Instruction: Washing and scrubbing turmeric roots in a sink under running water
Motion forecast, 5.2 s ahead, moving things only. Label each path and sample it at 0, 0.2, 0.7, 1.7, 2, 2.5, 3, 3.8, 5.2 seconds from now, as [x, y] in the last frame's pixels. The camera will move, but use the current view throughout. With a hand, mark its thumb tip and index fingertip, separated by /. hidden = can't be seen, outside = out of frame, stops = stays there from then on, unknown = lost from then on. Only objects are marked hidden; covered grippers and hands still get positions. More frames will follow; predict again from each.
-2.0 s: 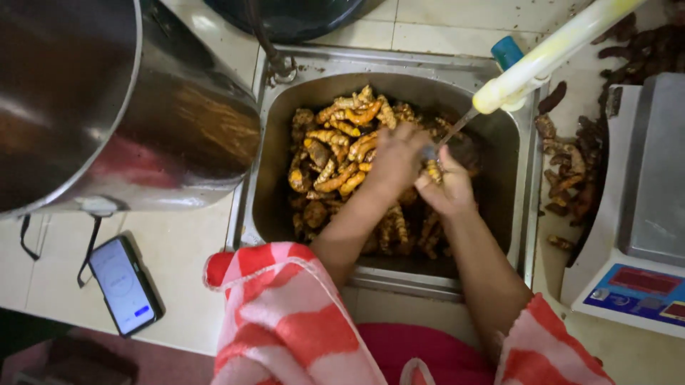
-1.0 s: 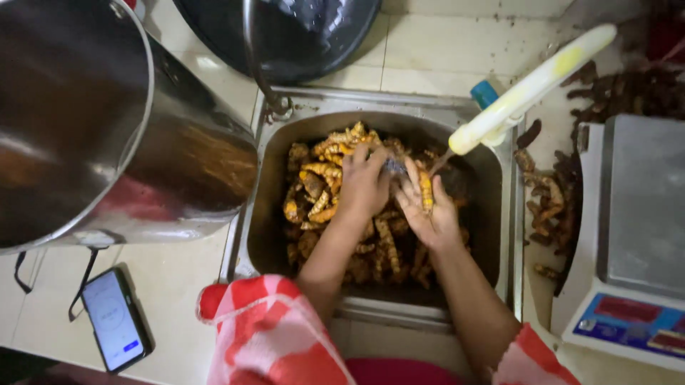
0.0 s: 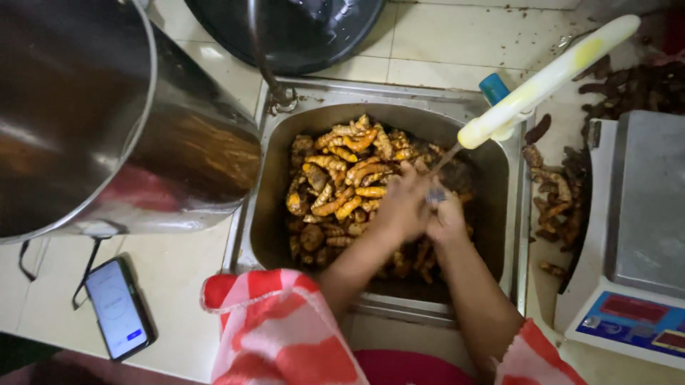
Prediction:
grey mesh scouring pad: [435, 195] [414, 171] [414, 184] [405, 190] [404, 186] [405, 187] [374, 195] [396, 198] [393, 174]
ridged orange turmeric root: [422, 191] [421, 193] [421, 198] hidden hidden [427, 169] [424, 181] [421, 211] [425, 188]
left hand: [431, 205]/[433, 183] [408, 188]/[413, 164] [414, 196]/[415, 174] [403, 197]/[408, 177] [411, 195]/[406, 176] [421, 192]/[409, 180] [394, 172]/[394, 170] [412, 199]/[421, 166] [412, 180]/[417, 165]
right hand: [428, 178]/[425, 180] [422, 168]/[406, 170] [429, 172]/[414, 173] [416, 182]/[413, 174] [417, 176]/[412, 166] [423, 190]/[427, 161] [429, 192]/[435, 161] [423, 203]/[421, 183] [434, 161]/[417, 152]

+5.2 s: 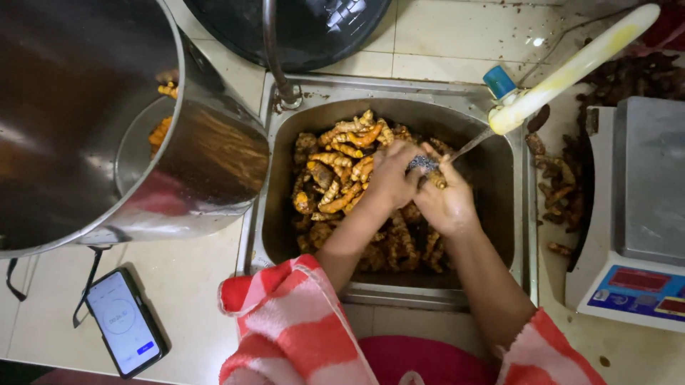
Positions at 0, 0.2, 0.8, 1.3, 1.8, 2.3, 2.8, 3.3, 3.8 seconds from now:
grey mesh scouring pad: [423, 165] [442, 171] [434, 167] [444, 171] [445, 162] [441, 151] [427, 160] [411, 172] [411, 172]
ridged orange turmeric root: [438, 180] hidden hidden hidden [439, 185] [440, 187] [443, 174] [466, 149] [329, 127]
left hand: [424, 173]/[429, 158] [435, 185]/[444, 162] [431, 175]/[434, 153] [439, 182]/[443, 160] [437, 175]/[431, 158] [436, 170]/[443, 148] [424, 174]/[424, 162] [459, 163]/[466, 134] [345, 156]/[348, 164]
right hand: [447, 153]/[429, 145] [446, 150]/[431, 147] [441, 150]/[430, 158] [428, 183]/[428, 186] [436, 174]/[429, 181] [440, 178]/[430, 183] [449, 169]/[438, 172] [469, 168]/[477, 150] [424, 189]/[425, 182]

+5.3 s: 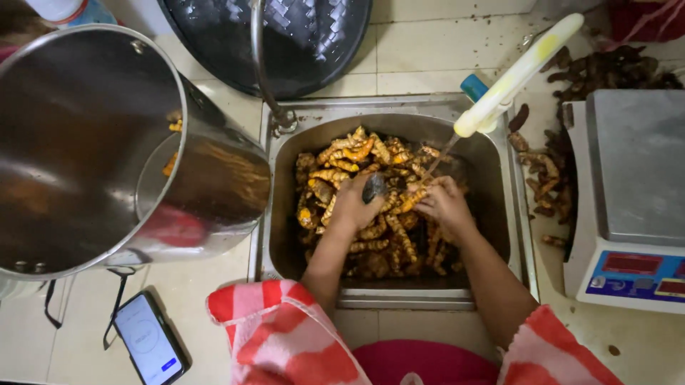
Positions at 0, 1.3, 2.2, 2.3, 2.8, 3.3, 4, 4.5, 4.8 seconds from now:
grey mesh scouring pad: [374, 187] [440, 178] [433, 174] [426, 172] [445, 196] [421, 201] [404, 184] [372, 189] [372, 189]
branched orange turmeric root: [413, 198] [452, 182] [440, 195] [434, 200] [423, 177] [444, 182] [433, 179] [439, 172] [430, 189]
left hand: [384, 199]/[372, 177] [435, 191]/[441, 175] [434, 183]/[424, 169] [430, 181]/[419, 167] [445, 196]/[432, 182] [423, 192]/[418, 183] [401, 193]/[402, 180] [419, 183]/[415, 174] [424, 185]/[419, 177]
right hand: [426, 188]/[429, 184] [453, 164]/[430, 164] [438, 179]/[431, 176] [429, 178]/[425, 170] [439, 174]/[432, 169] [444, 171]/[441, 155] [442, 163]/[430, 161] [460, 161]/[436, 166] [433, 174]/[426, 195]

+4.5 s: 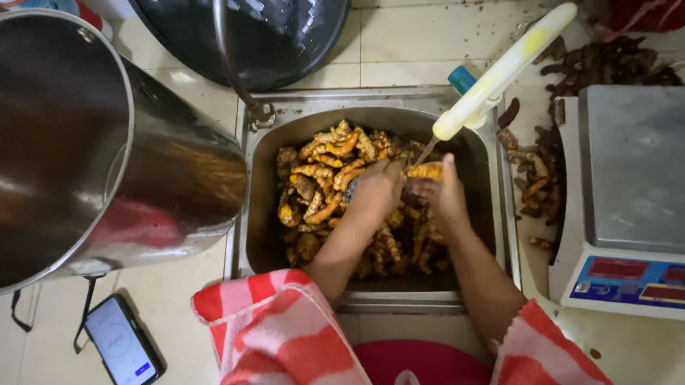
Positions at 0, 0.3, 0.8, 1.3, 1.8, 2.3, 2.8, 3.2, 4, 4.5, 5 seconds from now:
grey mesh scouring pad: [350, 190] [350, 190] [350, 190] [350, 190] [350, 190] [350, 190] [382, 181] [383, 193] [405, 183] [381, 175] [398, 168]
branched orange turmeric root: [425, 171] [415, 188] [415, 191] [420, 179] [427, 178] [425, 172] [422, 171] [417, 177] stops
left hand: [404, 182]/[400, 173] [408, 184]/[404, 176] [412, 182]/[401, 184] [406, 164]/[413, 169] [413, 169]/[418, 172] [413, 174]/[414, 165] [392, 191]/[384, 168] [378, 197]/[377, 185] [404, 184]/[408, 168] [382, 182]/[388, 170] [396, 175]/[396, 157]
right hand: [445, 160]/[422, 165] [419, 172]/[412, 193] [417, 179]/[413, 198] [427, 166]/[420, 183] [439, 158]/[424, 178] [436, 160]/[425, 169] [414, 173]/[414, 164] [411, 178]/[414, 171] [409, 188]/[411, 175] [416, 183]/[420, 170] [404, 187]/[409, 175]

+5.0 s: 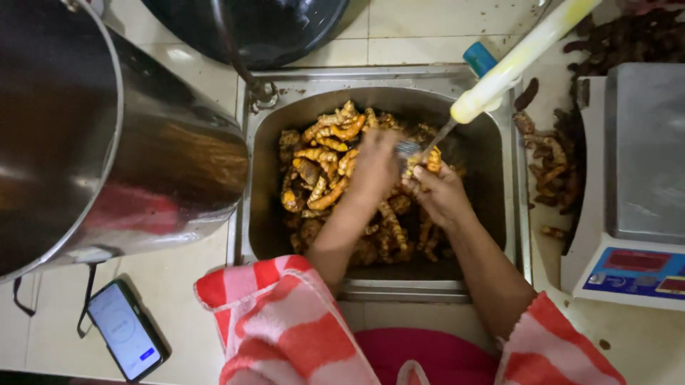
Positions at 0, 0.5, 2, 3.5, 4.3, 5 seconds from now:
grey mesh scouring pad: [406, 150] [399, 150] hidden [451, 178] [437, 171] [412, 158]
branched orange turmeric root: [426, 160] [417, 165] [331, 152] hidden hidden hidden
left hand: [403, 157]/[403, 138] [396, 153]/[405, 136] [341, 153]/[326, 124] [435, 174]/[432, 156] [429, 174]/[425, 157] [413, 165]/[411, 156]
right hand: [411, 170]/[416, 157] [405, 178]/[405, 165] [396, 180]/[380, 149] [427, 149]/[416, 138] [424, 150]/[416, 146] [429, 143]/[419, 137]

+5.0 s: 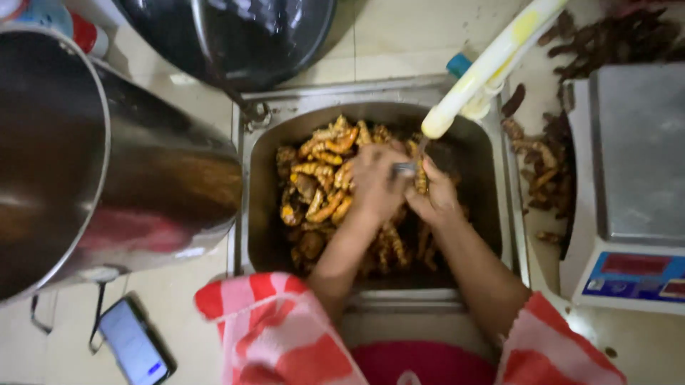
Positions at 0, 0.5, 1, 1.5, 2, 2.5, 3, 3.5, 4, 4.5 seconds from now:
grey mesh scouring pad: [404, 169] [416, 166] [427, 161] [409, 160] [378, 159] [354, 185] [354, 185] [369, 185] [418, 171] [428, 159]
stubby ridged turmeric root: [422, 179] hidden hidden hidden [411, 182] [398, 159] outside hidden hidden hidden
long curved turmeric root: hidden hidden hidden hidden hidden hidden hidden [419, 180] [415, 199] [424, 193]
left hand: [406, 175]/[404, 167] [416, 169]/[408, 157] [422, 169]/[417, 152] [414, 172]/[405, 149] [382, 169]/[373, 153] [406, 172]/[398, 170] [17, 216]/outside [373, 197]/[366, 168] [413, 179]/[410, 163] [420, 170]/[414, 150]
right hand: [420, 154]/[411, 148] [409, 158]/[412, 151] [431, 147]/[412, 147] [414, 160]/[401, 159] [425, 152]/[410, 153] [406, 126]/[395, 145] [385, 230]/[379, 215] [431, 151]/[401, 146] [410, 155]/[401, 164] [422, 157]/[415, 163]

